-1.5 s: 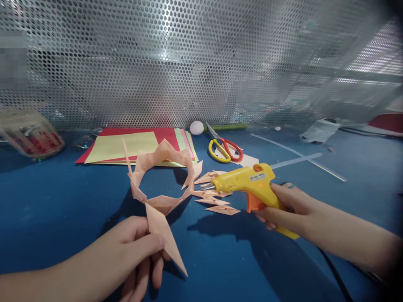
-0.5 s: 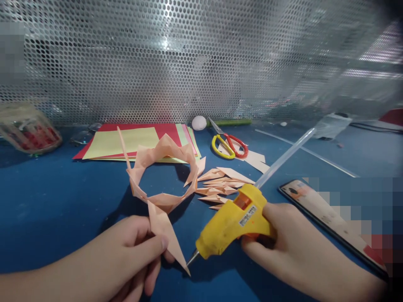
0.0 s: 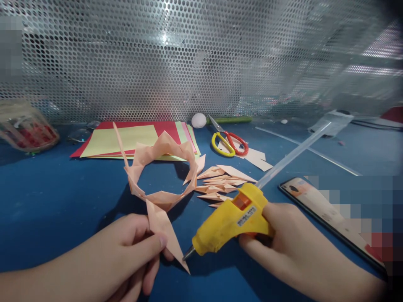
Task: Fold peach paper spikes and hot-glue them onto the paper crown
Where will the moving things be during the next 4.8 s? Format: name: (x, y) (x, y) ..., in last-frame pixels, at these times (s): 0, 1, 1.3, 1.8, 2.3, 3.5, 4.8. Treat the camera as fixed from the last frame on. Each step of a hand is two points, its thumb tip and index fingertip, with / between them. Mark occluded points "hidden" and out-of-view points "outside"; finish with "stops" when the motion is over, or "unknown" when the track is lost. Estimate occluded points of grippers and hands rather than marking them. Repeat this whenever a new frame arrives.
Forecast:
yellow hot glue gun: (236, 219) (236, 220) (236, 223) (237, 223) (237, 225) (237, 227) (232, 223)
left hand: (186, 241)/(157, 267) (190, 241)/(156, 271) (186, 239)/(154, 272) (186, 236)/(152, 272) (185, 237)/(153, 270) (186, 235)/(146, 285) (188, 249)/(173, 268)
right hand: (244, 227)/(242, 243) (244, 222)/(254, 247) (247, 225)/(258, 250) (249, 228)/(269, 250) (247, 230)/(267, 249) (253, 238)/(257, 252) (243, 236)/(248, 248)

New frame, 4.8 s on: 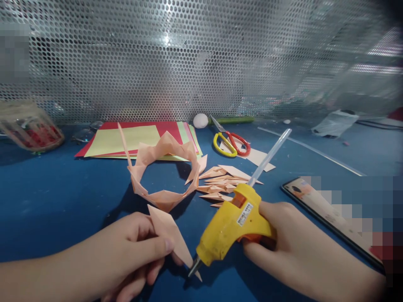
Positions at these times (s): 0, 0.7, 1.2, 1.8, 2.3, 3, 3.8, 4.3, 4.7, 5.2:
yellow hot glue gun: (234, 222) (237, 221) (236, 222) (237, 219) (243, 215) (244, 216) (244, 217) (238, 220) (239, 223) (236, 219)
left hand: (190, 247)/(175, 266) (190, 246)/(176, 269) (194, 246)/(192, 276) (191, 250)/(188, 273) (185, 247)/(178, 269) (186, 245)/(173, 268) (186, 243)/(174, 267) (193, 247)/(184, 274) (189, 246)/(195, 274) (187, 250)/(193, 281)
right hand: (245, 236)/(250, 248) (251, 234)/(262, 247) (249, 235)/(255, 245) (250, 237)/(258, 246) (251, 224)/(264, 244) (257, 220)/(278, 248) (252, 221)/(266, 248) (248, 233)/(254, 247) (253, 236)/(258, 248) (247, 235)/(254, 242)

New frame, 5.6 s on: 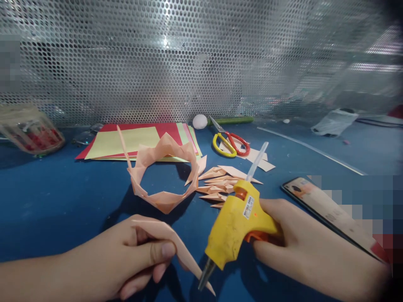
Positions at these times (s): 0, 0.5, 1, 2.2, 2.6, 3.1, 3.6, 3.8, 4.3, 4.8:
yellow hot glue gun: (238, 220) (238, 221) (255, 184) (252, 149) (257, 150) stops
folded peach paper spike: (176, 242) (174, 252) (175, 250) (152, 215) (152, 146) (146, 161) (157, 176) (159, 180) (161, 185) (162, 186)
peach paper crown: (164, 173) (164, 173) (164, 173) (164, 173) (156, 179) (160, 180) (163, 182) stops
left hand: (191, 246)/(197, 273) (194, 270)/(196, 300) (195, 262)/(169, 291) (162, 228)/(149, 224) (160, 154)/(157, 161) (156, 167)/(147, 179) (162, 185)/(156, 199) (162, 190)/(157, 203) (162, 189)/(163, 206) (170, 193)/(164, 205)
right hand: (252, 236)/(256, 241) (254, 247)/(250, 246) (253, 207)/(267, 210) (242, 154)/(244, 146) (188, 180)/(175, 169) (177, 201)/(171, 209) (173, 200)/(173, 209) stops

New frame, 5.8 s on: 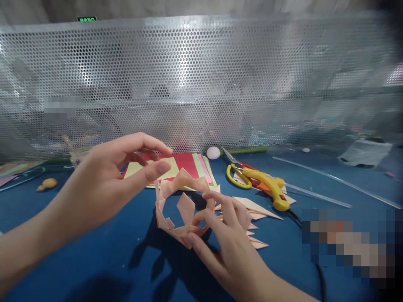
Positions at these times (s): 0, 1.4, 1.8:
folded peach paper spike: (186, 208) (202, 199) (202, 199)
left hand: (172, 162)/(172, 157) (175, 220)/(177, 211) (175, 222)/(175, 214)
right hand: (193, 228)/(191, 230) (209, 218)/(205, 224) (201, 225)/(204, 231)

